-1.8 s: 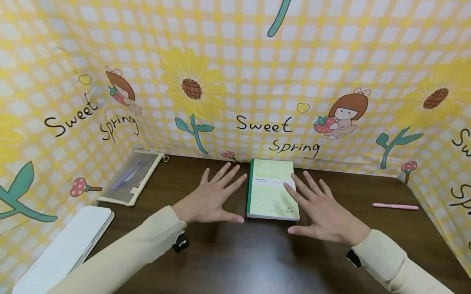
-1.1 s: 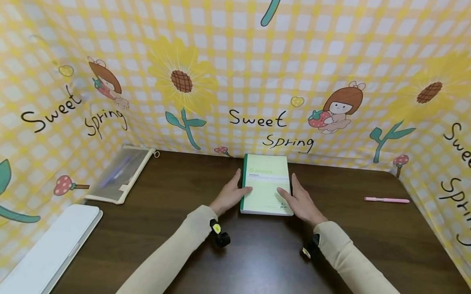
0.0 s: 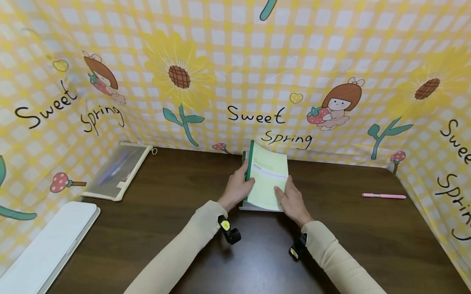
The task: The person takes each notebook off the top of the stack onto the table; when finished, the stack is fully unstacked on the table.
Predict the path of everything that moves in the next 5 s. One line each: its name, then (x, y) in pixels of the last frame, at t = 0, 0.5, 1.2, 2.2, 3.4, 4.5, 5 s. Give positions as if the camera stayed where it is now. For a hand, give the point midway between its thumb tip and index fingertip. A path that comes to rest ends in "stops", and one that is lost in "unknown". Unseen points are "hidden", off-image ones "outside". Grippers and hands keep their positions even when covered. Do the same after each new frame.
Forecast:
green notebook: (267, 176) (265, 176) (181, 174) (166, 186) (160, 184) (157, 185) (157, 185)
left hand: (243, 166) (243, 167) (156, 167) (139, 185) (135, 184) (239, 177) (240, 175)

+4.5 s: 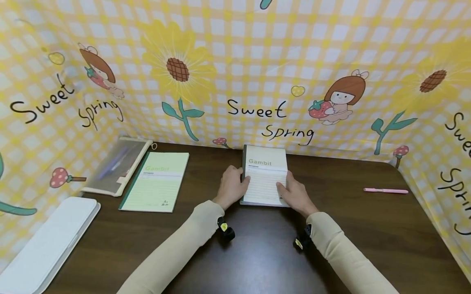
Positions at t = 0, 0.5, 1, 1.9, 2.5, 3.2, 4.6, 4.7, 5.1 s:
beige notebook: (264, 175) (265, 174) (231, 170) (210, 182) stops
blue notebook: hidden hidden (265, 177) (265, 177) (265, 177) (265, 176) (286, 178) (295, 177) (336, 179)
left hand: (239, 173) (241, 170) (205, 166) (183, 181) (213, 172) (239, 175) (237, 174) unknown
right hand: (273, 175) (275, 175) (277, 175) (277, 176) (277, 175) (272, 175) (294, 181) (304, 181) (341, 184)

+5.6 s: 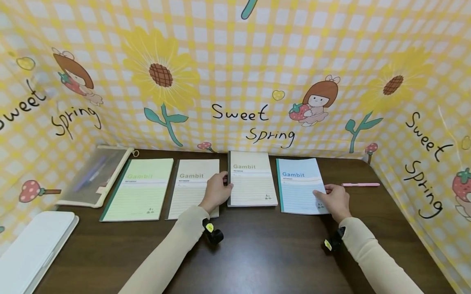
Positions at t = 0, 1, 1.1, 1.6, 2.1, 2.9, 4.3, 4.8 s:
beige notebook: (252, 178) (252, 178) (249, 178) (250, 178) (251, 177) (251, 175) hidden (112, 273)
right hand: (309, 189) (260, 189) (261, 189) (259, 189) (261, 189) (260, 186) (262, 191) (262, 190)

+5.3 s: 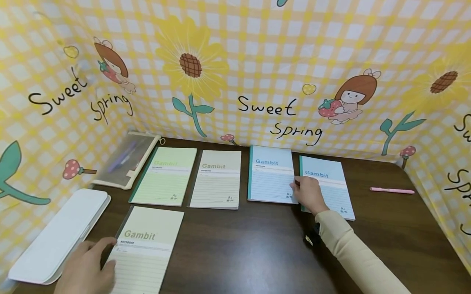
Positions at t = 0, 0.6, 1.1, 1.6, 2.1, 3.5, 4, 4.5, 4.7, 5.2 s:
blue notebook: (272, 174) (272, 174) (272, 174) (273, 172) (273, 171) (210, 259) stops
left hand: (110, 246) (209, 173) (247, 179) (248, 175) (247, 168) (180, 267) (176, 269) (214, 206) (238, 180) (246, 177)

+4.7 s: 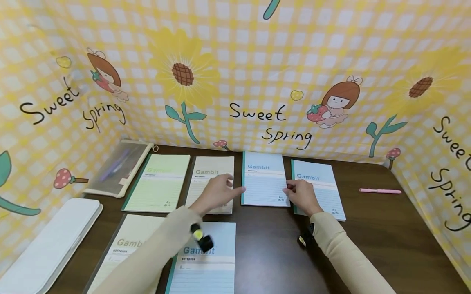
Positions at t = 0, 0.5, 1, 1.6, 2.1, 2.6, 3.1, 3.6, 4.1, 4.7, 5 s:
blue notebook: (265, 178) (265, 178) (265, 178) (265, 178) (274, 179) (289, 191) (276, 259) stops
right hand: (276, 185) (276, 184) (273, 191) (274, 186) (285, 185) (301, 201) (293, 269) (291, 276) (290, 266) (273, 183) (269, 188)

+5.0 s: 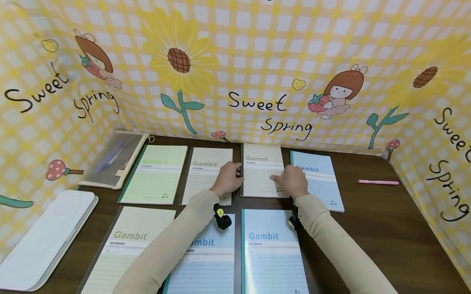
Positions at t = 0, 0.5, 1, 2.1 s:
right hand: (268, 180) (270, 178) (279, 174) unknown

